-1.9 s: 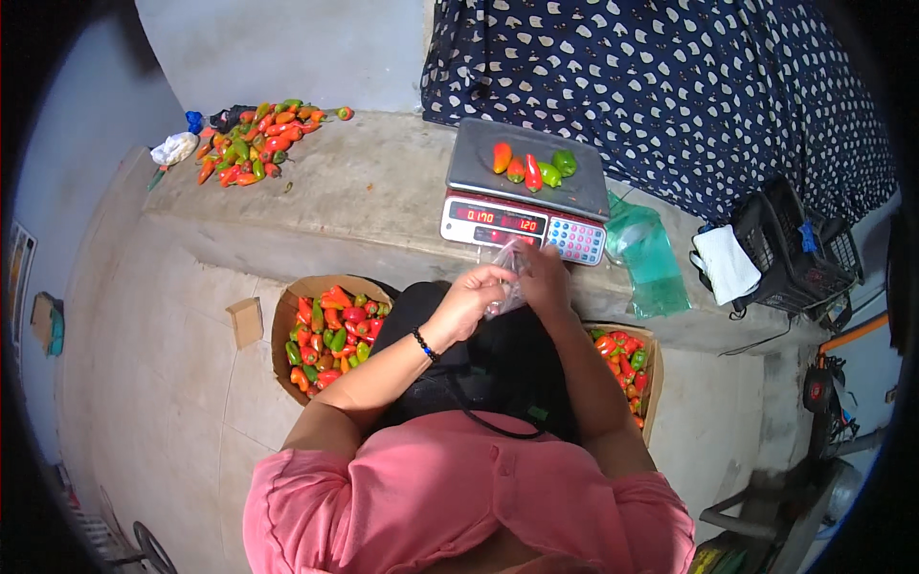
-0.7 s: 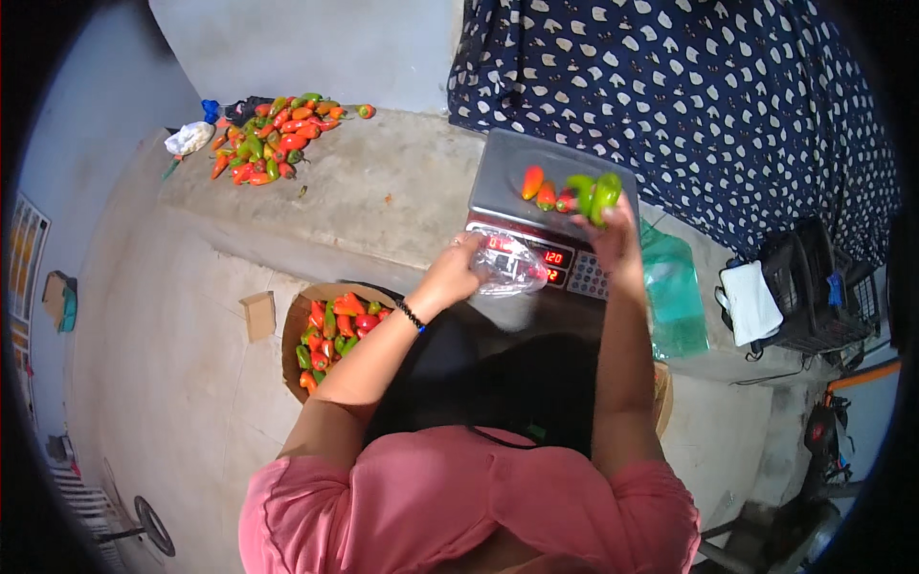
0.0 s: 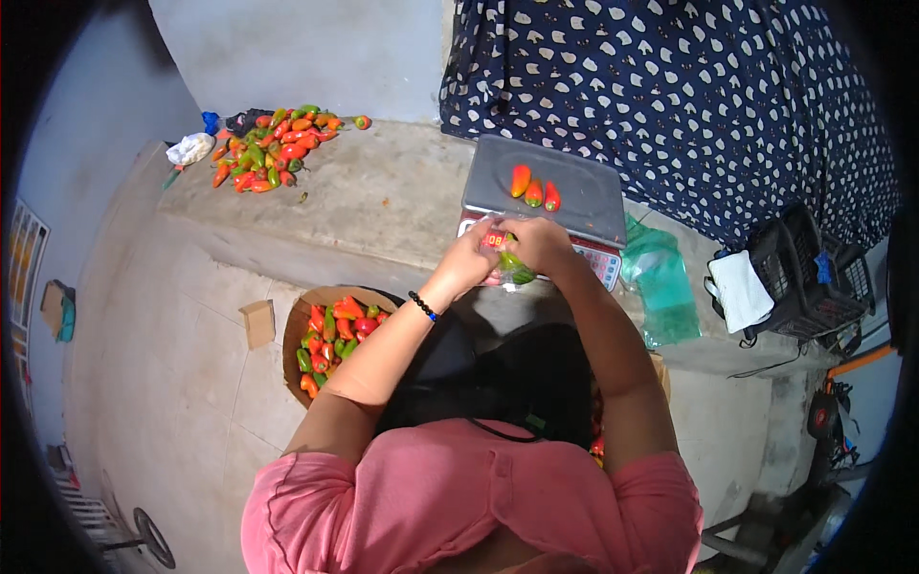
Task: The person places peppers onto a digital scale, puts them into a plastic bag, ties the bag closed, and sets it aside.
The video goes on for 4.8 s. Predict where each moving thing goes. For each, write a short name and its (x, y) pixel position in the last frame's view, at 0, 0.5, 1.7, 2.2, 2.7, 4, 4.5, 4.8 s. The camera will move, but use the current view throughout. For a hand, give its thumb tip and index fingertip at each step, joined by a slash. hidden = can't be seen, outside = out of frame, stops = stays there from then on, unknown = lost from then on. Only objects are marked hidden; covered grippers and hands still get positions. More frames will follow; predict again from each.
clear plastic bag: (508, 264) (487, 248) (532, 205) (544, 187) (535, 198) (517, 280) (512, 303) (491, 327)
pair of green peppers: (515, 264) (491, 249) (536, 212) (547, 197) (542, 210) (524, 316) (519, 331) (476, 365)
three red-orange peppers: (534, 189) (525, 183) (542, 172) (547, 147) (522, 149) (504, 290) (491, 329) (454, 343)
left hand: (495, 259)/(495, 223) (474, 241)/(476, 199) (525, 168)/(531, 152) (537, 141)/(535, 131) (516, 146)/(518, 133) (472, 212)/(505, 193) (491, 235)/(514, 224) (499, 254)/(517, 258)
right hand: (507, 250)/(500, 232) (514, 196)/(520, 192) (540, 158)/(528, 152) (535, 145)/(529, 128) (527, 143)/(523, 134) (554, 284)/(563, 271) (572, 300)/(564, 293) (552, 325)/(558, 319)

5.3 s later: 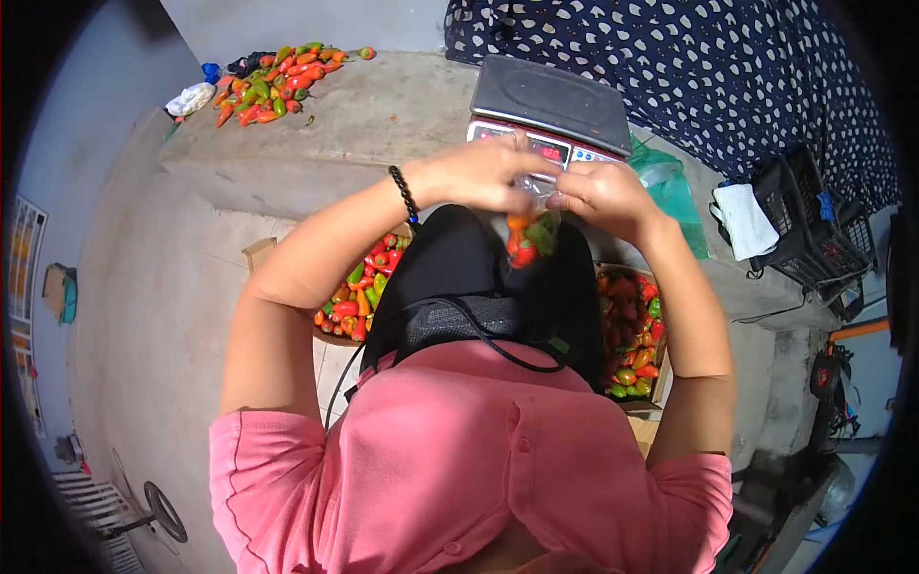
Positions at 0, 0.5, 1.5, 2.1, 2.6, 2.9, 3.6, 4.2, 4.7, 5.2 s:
clear plastic bag: (533, 222) (536, 204) (529, 245) (530, 221) (534, 234) (536, 250) (526, 245) (538, 247) (522, 240) (521, 235)
pair of green peppers: (543, 234) (530, 246) (525, 285) (521, 254) (533, 275) (526, 286) (502, 281) (513, 294) (496, 282) (513, 270)
three red-orange peppers: (520, 241) (508, 233) (499, 274) (518, 233) (511, 251) (516, 273) (515, 262) (518, 273) (479, 271) (476, 276)
left hand: (520, 178)/(533, 179) (515, 174)/(512, 167) (512, 188)/(510, 177) (518, 267)/(515, 196) (505, 267)/(500, 247) (505, 270)/(509, 257) (506, 297)/(519, 223) (520, 318)/(545, 243) (495, 292)/(495, 246) (516, 248)/(521, 235)
right hand: (556, 205)/(572, 197) (610, 169)/(610, 164) (578, 202)/(585, 211) (538, 158)/(537, 169) (548, 160)/(553, 173) (548, 159)/(550, 179) (517, 171)/(541, 208) (542, 121)/(589, 160) (551, 128)/(573, 150) (522, 120)/(554, 149)

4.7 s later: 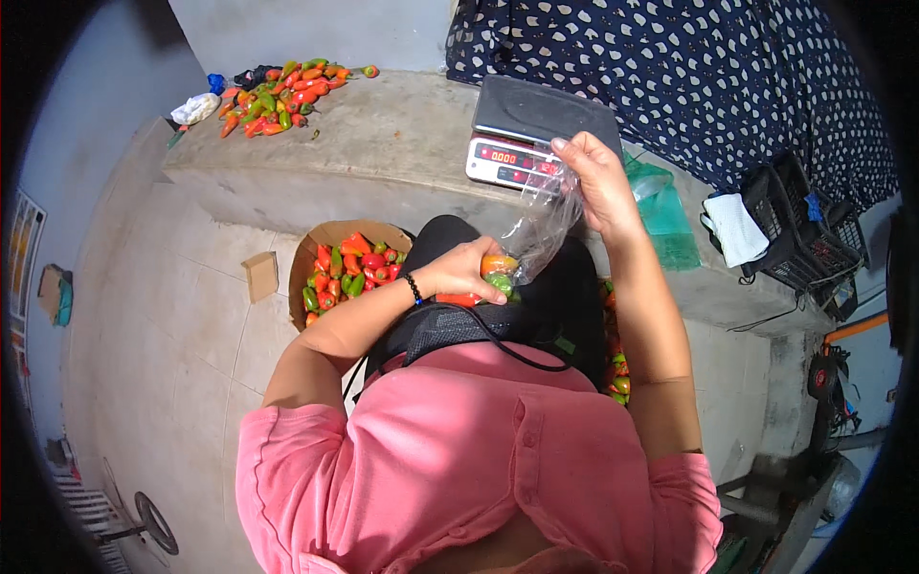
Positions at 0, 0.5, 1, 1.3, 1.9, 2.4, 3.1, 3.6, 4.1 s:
clear plastic bag: (526, 247) (525, 241) (539, 247) (521, 258) (558, 269) (569, 256) (528, 184) (523, 182) (504, 166)
pair of green peppers: (501, 287) (518, 274) (513, 292) (517, 277) hidden hidden (538, 191) (544, 214) (539, 189)
three red-orange peppers: (485, 277) (483, 280) (511, 275) (490, 284) (562, 296) (562, 298) (551, 208) (534, 177) (507, 187)
left hand: (498, 299)/(497, 256) (519, 257)/(522, 246) (523, 294)/(516, 259) (515, 265)/(516, 245) (567, 279)/(569, 232) (578, 269)/(587, 263) (523, 150)/(540, 167) (517, 150)/(518, 177) (499, 135)/(490, 151)
right hand: (553, 141)/(573, 161) (531, 130)/(558, 157) (548, 160)/(579, 165) (537, 215)/(539, 193) (488, 115)/(490, 117) (505, 53)/(513, 59) (552, 229)/(578, 187) (567, 220)/(561, 195) (551, 241)/(562, 207)

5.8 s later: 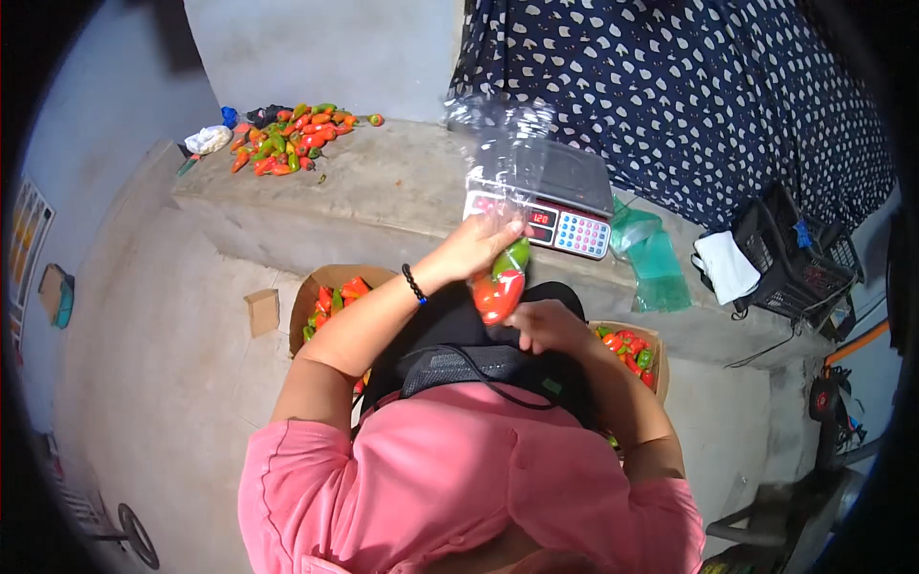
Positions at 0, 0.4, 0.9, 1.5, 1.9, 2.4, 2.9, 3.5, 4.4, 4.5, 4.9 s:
clear plastic bag: (503, 244) (461, 318) (461, 335) (460, 341) (452, 336) (452, 339) (487, 292) (521, 260) (536, 223) (539, 232) (534, 244)
pair of green peppers: (511, 258) (461, 328) (470, 335) (469, 341) (459, 336) (460, 337) (492, 290) (519, 274) (543, 249) (544, 248) (533, 227)
three red-orange peppers: (497, 294) (429, 316) (433, 343) (434, 348) (423, 342) (425, 345) (465, 312) (495, 275) (537, 225) (538, 223) (532, 263)
left hand: (522, 225)/(524, 231) (509, 307)/(505, 313) (498, 310)/(502, 320) (505, 318)/(504, 317) (490, 309)/(491, 317) (490, 313)/(492, 320) (504, 252)/(498, 232) (525, 239)/(529, 233) (551, 255)/(525, 220) (558, 278)/(537, 238) (545, 234)/(540, 190)
right hand: (516, 321)/(504, 315) (510, 301)/(500, 268) (512, 324)/(493, 302) (558, 342)/(547, 351) (553, 322)/(566, 314) (549, 304)/(549, 291) (557, 184)/(553, 203) (592, 139)/(589, 163) (559, 137)/(549, 154) (559, 138)/(549, 154) (603, 146)/(596, 167)

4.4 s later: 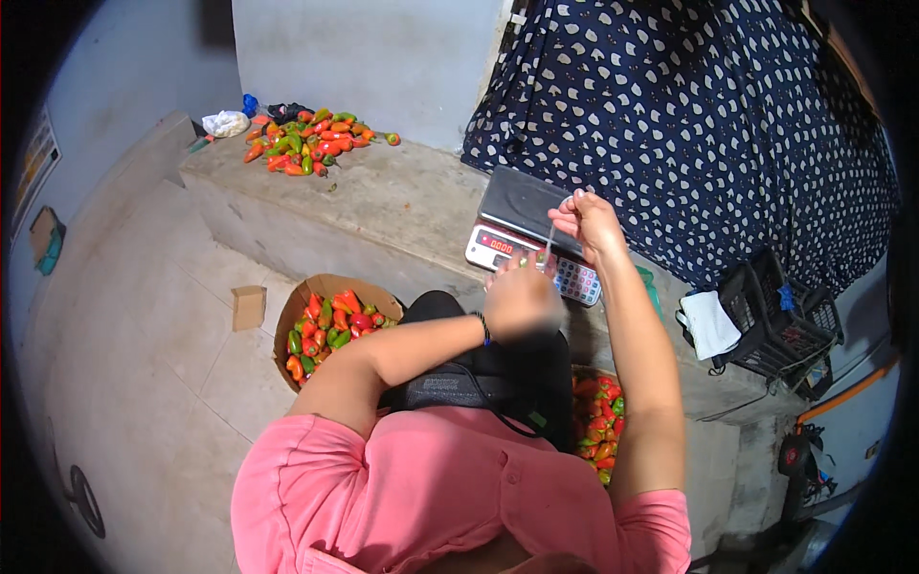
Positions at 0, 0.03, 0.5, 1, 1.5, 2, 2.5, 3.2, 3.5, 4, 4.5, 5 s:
clear plastic bag: (543, 267) (545, 276) (542, 286) (519, 319) (524, 274) (548, 321) (560, 254) (538, 276) (588, 254) (517, 284) (554, 257) (624, 292)
pair of green peppers: (545, 292) (546, 291) (544, 270) (517, 323) (535, 273) (524, 343) (570, 269) (527, 303) (596, 283) (531, 280) (562, 255) (636, 306)
three red-orange peppers: (543, 269) (545, 267) (537, 303) (519, 293) (502, 283) (559, 311) (559, 238) (542, 263) (588, 247) (508, 291) (540, 252) (612, 262)
left hand: (551, 298)/(532, 262) (554, 321)/(540, 281) (553, 278)/(555, 238) (538, 286)/(531, 286) (524, 246)/(521, 247) (547, 286)/(545, 284) (541, 240)/(542, 242) (520, 266)/(522, 266) (545, 261)/(552, 259) (521, 256)/(517, 258) (528, 259)/(531, 257) (566, 269)/(568, 266)
right hand: (578, 190)/(566, 204) (577, 191)/(565, 205) (618, 206)/(609, 224) (616, 226)/(608, 246) (582, 300)/(566, 313) (568, 267)/(562, 277) (545, 277)/(533, 288) (549, 266)/(537, 273) (553, 296)/(537, 297) (539, 255)/(540, 270) (536, 270)/(541, 273) (578, 282)/(563, 280)

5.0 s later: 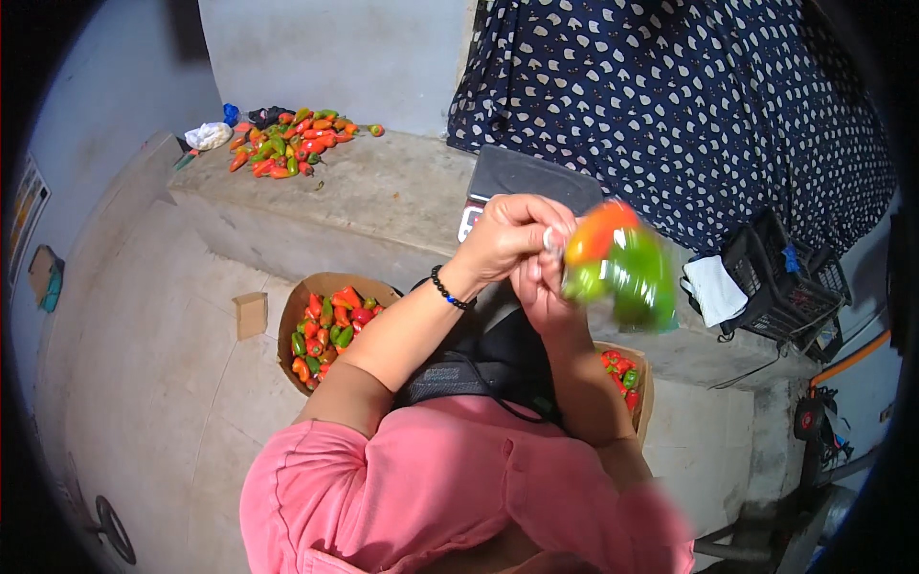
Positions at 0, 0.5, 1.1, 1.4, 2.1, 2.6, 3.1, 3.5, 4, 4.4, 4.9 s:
clear plastic bag: (615, 263) (538, 293) (518, 339) (523, 345) (527, 341) (520, 345) (521, 346) (517, 345) (524, 342) stops
pair of green peppers: (629, 277) (536, 299) (528, 350) (537, 352) (538, 346) (534, 348) (535, 350) (529, 350) (537, 346) stops
three red-orange peppers: (599, 232) (547, 285) (508, 343) (515, 352) (514, 347) (514, 351) (515, 351) (513, 350) (512, 345) stops
left hand: (550, 244)/(551, 241) (532, 285)/(535, 286) (528, 321)/(529, 323) (532, 321)/(535, 322) (535, 323)/(537, 319) (530, 321)/(532, 322) (533, 322)/(533, 320) (533, 325)/(537, 317) (533, 321)/(536, 308) (537, 318)/(535, 297) (538, 318)/(538, 291)
right hand: (564, 257)/(548, 256) (540, 272)/(540, 269) (536, 324)/(542, 312) (536, 328)/(544, 322) (547, 323)/(551, 319) (545, 324)/(544, 318) (541, 324)/(547, 324) (539, 321)/(545, 318) (544, 319)/(546, 312) (547, 326)/(544, 322) (548, 319)/(550, 314)

